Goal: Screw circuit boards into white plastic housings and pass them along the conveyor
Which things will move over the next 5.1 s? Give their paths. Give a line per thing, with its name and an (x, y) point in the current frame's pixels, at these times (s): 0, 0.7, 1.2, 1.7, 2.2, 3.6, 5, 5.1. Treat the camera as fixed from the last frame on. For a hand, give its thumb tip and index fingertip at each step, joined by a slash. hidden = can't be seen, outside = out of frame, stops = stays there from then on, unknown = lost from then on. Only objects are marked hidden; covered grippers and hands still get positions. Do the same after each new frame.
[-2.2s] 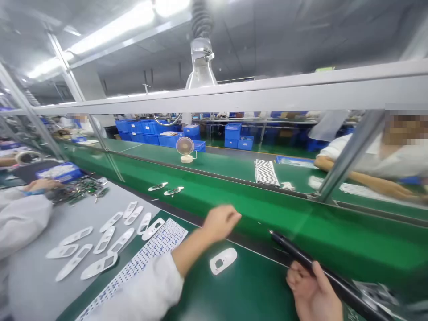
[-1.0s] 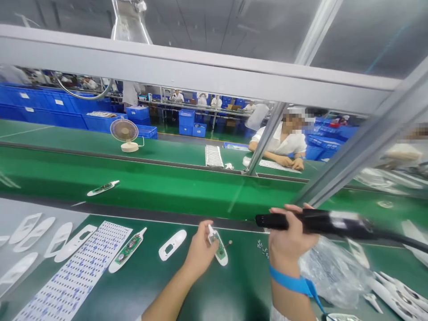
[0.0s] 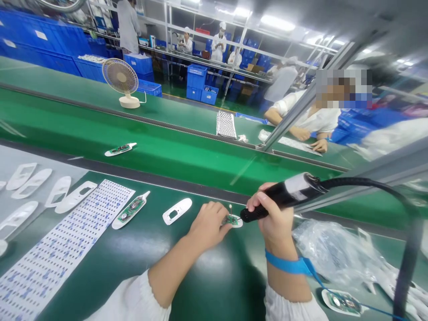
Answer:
black electric screwdriver: (284, 195) (289, 199) (289, 200) (287, 198) (281, 197) (352, 217) (320, 207) (310, 206)
white housing with circuit board: (229, 219) (229, 220) (229, 220) (230, 220) (230, 220) (246, 200) (242, 214) (245, 215)
left hand: (230, 224)/(227, 221) (232, 226)/(235, 218) (233, 224)/(233, 228) (230, 226)/(230, 219) (230, 224)/(230, 220) (232, 199)/(231, 194) (227, 203)/(222, 205) (229, 204)/(227, 204)
right hand: (258, 192)/(263, 189) (268, 195)/(267, 191) (269, 196)/(268, 193) (262, 196)/(265, 192) (259, 195)/(262, 192) (345, 199)/(338, 201) (323, 196)/(311, 194) (314, 194)/(302, 192)

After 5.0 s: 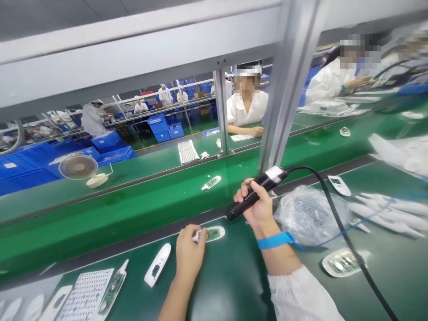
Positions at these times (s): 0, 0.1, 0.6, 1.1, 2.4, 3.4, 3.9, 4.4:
black electric screwdriver: (257, 192) (249, 195) (237, 197) (240, 193) (211, 202) (214, 201) (218, 199) (277, 185)
left hand: (203, 229)/(202, 233) (204, 229)/(204, 230) (211, 234)/(214, 236) (215, 237)/(213, 229) (217, 239)/(216, 234) stops
right hand: (251, 182)/(248, 183) (245, 184)/(242, 186) (234, 190)/(232, 190) (232, 192)/(232, 191) (196, 217)/(205, 214) (198, 215)/(206, 210) (201, 213)/(208, 209) (258, 176)/(261, 179)

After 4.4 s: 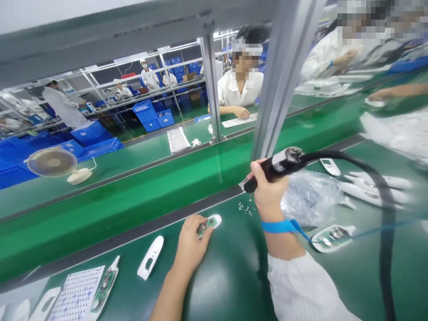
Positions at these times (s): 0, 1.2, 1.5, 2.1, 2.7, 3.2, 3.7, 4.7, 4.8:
black electric screwdriver: (273, 169) (248, 178) (241, 181) (235, 184) (198, 207) (190, 216) stops
white housing with circuit board: (209, 224) (184, 186) stops
white housing with circuit board: (104, 288) (104, 288) (104, 288) (104, 288) (104, 288) (107, 283) (113, 281) (126, 279) (124, 279)
white cover with window: (150, 257) (150, 257) (150, 257) (150, 257) (150, 257) (150, 257) (159, 259) (158, 253) (156, 260)
left hand: (210, 225)/(209, 222) (216, 225)/(214, 215) (212, 220)/(217, 221) (219, 223)/(218, 222) (142, 273)/(145, 265) (119, 272)/(111, 275) unknown
right hand: (252, 160)/(255, 163) (240, 168)/(239, 170) (233, 172)/(231, 173) (229, 175)/(228, 178) (195, 198)/(191, 218) (182, 222)/(188, 229) (162, 262)/(155, 264) (147, 269)/(154, 242) (147, 276)/(153, 252)

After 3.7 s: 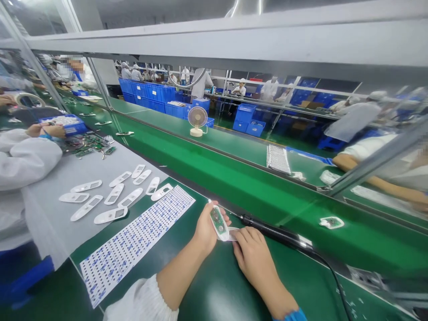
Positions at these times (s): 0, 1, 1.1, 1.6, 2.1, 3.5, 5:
white housing with circuit board: (207, 215) (224, 225) (224, 225) (230, 228) (232, 230) (245, 228) (243, 232)
white cover with window: (234, 234) (247, 233) (240, 235) (233, 234) (233, 230) (244, 227) (243, 232)
right hand: (238, 239)/(229, 233) (237, 235)/(244, 220) (232, 238)/(238, 225) (227, 240)/(233, 226) (230, 239)/(231, 220) (249, 232)/(247, 211) (248, 239)/(250, 215)

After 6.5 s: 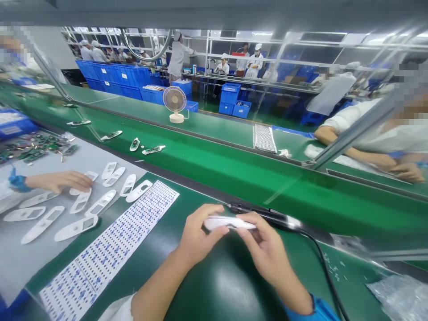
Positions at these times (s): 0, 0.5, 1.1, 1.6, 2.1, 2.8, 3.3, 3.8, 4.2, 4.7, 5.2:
white housing with circuit board: (229, 224) (233, 218) (230, 219) (230, 224) (217, 242) (211, 241) (224, 229) (209, 276) (201, 273) (203, 285) (201, 286)
white cover with window: (229, 224) (233, 222) (228, 219) (228, 224) (215, 242) (208, 240) (222, 227) (207, 276) (198, 272) (199, 284) (198, 285)
left hand: (226, 224)/(226, 213) (223, 221)/(224, 216) (229, 224)/(233, 215) (232, 236)/(245, 233) (218, 250)/(237, 247) (207, 253)/(227, 244) (209, 249)/(217, 228) (202, 255)/(216, 246) (207, 250)/(222, 248) (207, 257)/(228, 252) (207, 266)/(219, 277)
right hand: (240, 227)/(236, 219) (244, 222)/(240, 213) (232, 228)/(221, 236) (231, 239)/(220, 261) (221, 249)/(202, 244) (209, 253)/(196, 259) (212, 239)/(205, 243) (211, 254)/(197, 272) (209, 252)/(193, 270) (209, 262)/(193, 274) (209, 270)/(196, 285)

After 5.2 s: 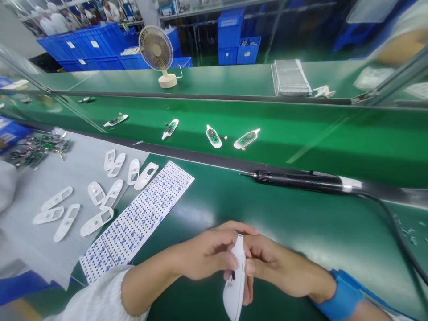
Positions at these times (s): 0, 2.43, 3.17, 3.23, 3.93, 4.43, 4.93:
black electric screwdriver: (308, 181) outside outside outside hidden hidden outside
white housing with circuit board: (213, 136) (213, 136) (348, 213) (333, 220) (362, 233) (341, 224) (331, 218)
left hand: (241, 260)/(255, 262) (248, 164)/(253, 154) (300, 210)/(291, 197) (302, 218)/(292, 204) (324, 223)/(317, 220) (320, 221)/(316, 210) (301, 217)/(303, 209)
right hand: (244, 264)/(229, 274) outside unknown

